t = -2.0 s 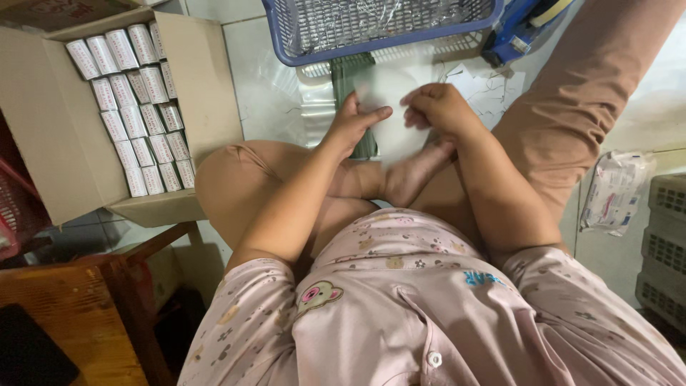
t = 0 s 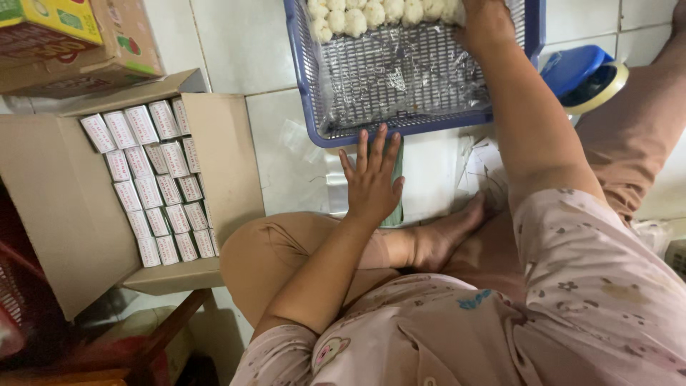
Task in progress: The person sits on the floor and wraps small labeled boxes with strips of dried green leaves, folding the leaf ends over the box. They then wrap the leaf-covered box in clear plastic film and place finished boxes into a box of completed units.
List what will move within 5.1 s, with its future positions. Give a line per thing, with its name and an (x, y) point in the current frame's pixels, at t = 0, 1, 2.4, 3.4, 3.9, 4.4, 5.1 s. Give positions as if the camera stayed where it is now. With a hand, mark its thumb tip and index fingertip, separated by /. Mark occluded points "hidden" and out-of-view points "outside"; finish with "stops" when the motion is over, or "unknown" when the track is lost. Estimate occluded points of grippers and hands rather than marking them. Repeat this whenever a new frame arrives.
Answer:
translucent plastic sheet: hidden (392, 84) (394, 138) (399, 135) (401, 145) (383, 153) (390, 149)
white rice ball: hidden (406, 116) (389, 134) (399, 153) (399, 160) (386, 158) (391, 154)
green leaf strip: (393, 182) (393, 182) (393, 182) (393, 182) (393, 182) (393, 182) (346, 161)
left hand: (403, 180)/(396, 135) (372, 113)/(377, 101) (378, 133)/(385, 107) (404, 160)/(404, 136) (402, 158)/(400, 143) (371, 147)/(384, 136) (342, 124)/(313, 111)
right hand: (457, 26)/outside (421, 114)/(400, 90) (438, 155)/(439, 130) (416, 135)/(426, 127) (406, 143)/(406, 129) (402, 181)/(396, 166) (398, 162)/(400, 151)

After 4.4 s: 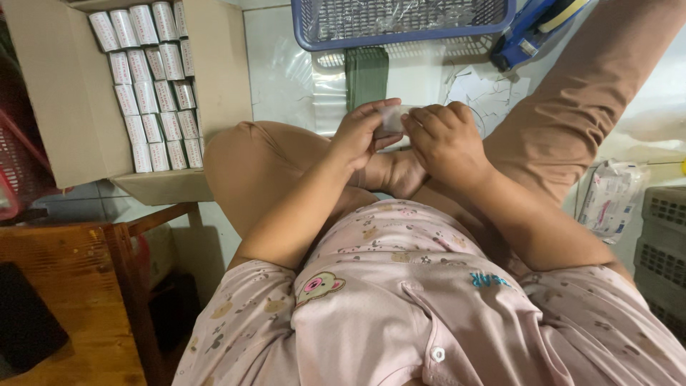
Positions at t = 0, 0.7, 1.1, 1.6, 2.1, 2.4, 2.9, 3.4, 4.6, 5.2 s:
translucent plastic sheet: (394, 118) (403, 121) (394, 102) (383, 83) (379, 95) (388, 99) (403, 99) hidden hidden hidden
white rice ball: (398, 118) (403, 123) (393, 100) (384, 89) (380, 97) (391, 105) (402, 106) hidden hidden hidden
green leaf strip: (367, 84) (357, 101) (365, 91) (388, 89) (385, 102) (392, 114) (408, 103) (418, 108) (396, 108) (409, 103)
left hand: (384, 111)/(397, 102) (357, 95)/(330, 80) (354, 88)/(353, 79) (385, 97)/(386, 87) (383, 101)/(384, 89) (385, 106)/(393, 96) (397, 114)/(403, 105) (409, 124)/(412, 117) (378, 103)/(395, 86) (394, 117)/(389, 85)
right hand: (412, 136)/(407, 118) (409, 131)/(412, 123) (400, 108)/(398, 97) (394, 100)/(396, 89) (399, 107)/(404, 90) (410, 123)/(377, 120) (408, 132)/(416, 125) (418, 111)/(424, 97) (410, 127)/(407, 102) (412, 110)/(413, 90)

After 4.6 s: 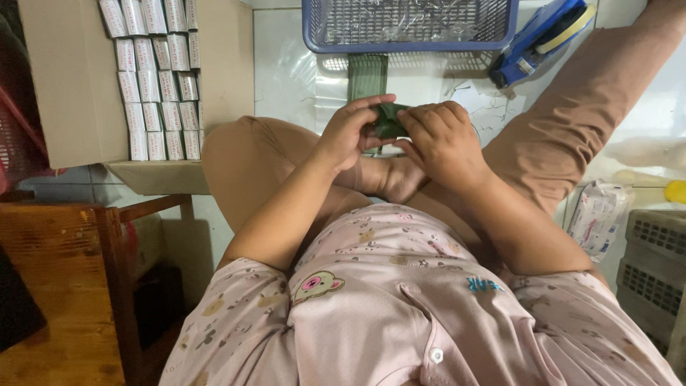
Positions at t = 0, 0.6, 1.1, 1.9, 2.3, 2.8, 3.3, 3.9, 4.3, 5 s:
green leaf strip: (390, 120) (402, 117) (412, 131) (402, 116) (400, 117) (396, 121) (379, 128) (380, 121) (387, 121) (393, 118)
clear plastic film: hidden (332, 106) (333, 115) (391, 118) (397, 120) (397, 120) (386, 123) (390, 119) (396, 118) (403, 116)
left hand: (375, 115)/(393, 100) (390, 130)/(387, 98) (335, 91)/(315, 84) (393, 129)/(390, 103) (394, 119)/(387, 102) (392, 126)/(394, 109) (378, 130)/(377, 111) (378, 122)/(370, 97) (385, 122)/(376, 97) (391, 121)/(382, 95)
right hand: (405, 141)/(403, 116) (408, 125)/(410, 104) (420, 133)/(419, 124) (411, 121)/(412, 114) (408, 124)/(407, 112) (406, 127)/(403, 119) (399, 128)/(396, 124) (461, 108)/(477, 102) (471, 110)/(486, 96) (472, 108)/(485, 99)

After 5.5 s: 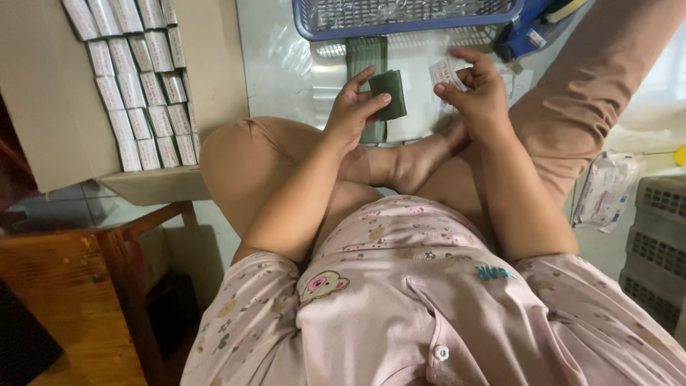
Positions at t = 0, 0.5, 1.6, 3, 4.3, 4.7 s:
green leaf strip: (388, 95) (374, 88) (384, 93) (385, 94) (377, 118) (371, 120)
clear plastic film: (389, 95) (376, 88) (387, 93) (386, 94) (377, 118) (371, 118)
white paper label with red print: (445, 75) (437, 75) (392, 94) (386, 96) (377, 119) (370, 120)
left hand: (386, 98)/(374, 69) (373, 89)/(360, 65) (384, 99)/(366, 60) (384, 101)/(367, 63) (373, 110)/(374, 104) (368, 107)/(370, 103)
right hand: (440, 86)/(450, 67) (443, 75)/(444, 72) (405, 96)/(410, 92) (399, 100)/(406, 85) (384, 118)/(390, 97) (386, 141)/(375, 124)

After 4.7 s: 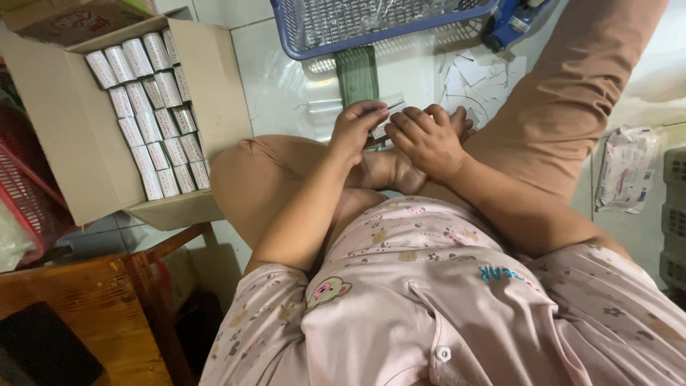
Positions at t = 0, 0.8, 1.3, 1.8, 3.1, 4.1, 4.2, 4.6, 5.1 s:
green leaf strip: (385, 122) (386, 111) (390, 114) (391, 118) (390, 118) (379, 112) (381, 113) (387, 108) (385, 106)
piece of clear tape: hidden hidden hidden hidden hidden (448, 67) (397, 94) (390, 99) (387, 102)
left hand: (380, 110)/(382, 106) (392, 118)/(387, 107) (388, 117)/(387, 106) (394, 123)/(390, 110) (390, 127)/(387, 113) (381, 114)/(377, 106) (381, 114)/(378, 107) (386, 114)/(381, 100) (389, 117)/(379, 98)
right hand: (401, 140)/(389, 125) (395, 134)/(392, 93) (389, 133)/(392, 96) (417, 119)/(414, 64) outside/(554, 8) (442, 66)/(453, 46) (409, 95)/(417, 53) (400, 105)/(406, 55) (418, 96)/(416, 90)

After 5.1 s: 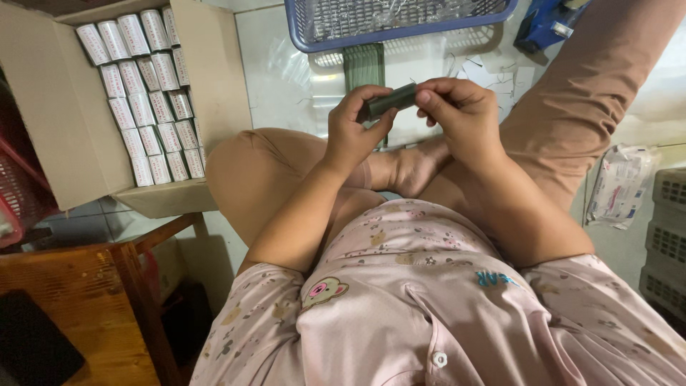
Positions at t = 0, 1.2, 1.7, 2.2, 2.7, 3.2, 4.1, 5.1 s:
green leaf strip: (390, 102) (414, 113) (417, 115) (379, 123) (141, 92) (146, 80) stops
clear plastic film: (390, 102) (414, 113) (417, 115) (379, 123) (141, 92) (146, 80) stops
white paper label with red print: hidden hidden (418, 113) (378, 123) (141, 90) (146, 80) stops
piece of clear tape: (392, 98) (410, 111) hidden hidden hidden hidden hidden hidden
translucent plastic sheet: hidden hidden hidden hidden (426, 110) (426, 110) (405, 118) hidden
left hand: (392, 113)/(384, 92) (409, 125)/(404, 99) (406, 137)/(403, 104) (373, 146)/(373, 97) (175, 85)/(144, 77) (152, 53)/(126, 57) (395, 103)/(386, 94) (407, 133)/(401, 80)
right hand: (424, 94)/(422, 87) (420, 124)/(420, 95) (421, 134)/(421, 96) (397, 156)/(415, 86) (437, 133)/(441, 98) (442, 101)/(473, 92) (419, 103)/(407, 105) unknown

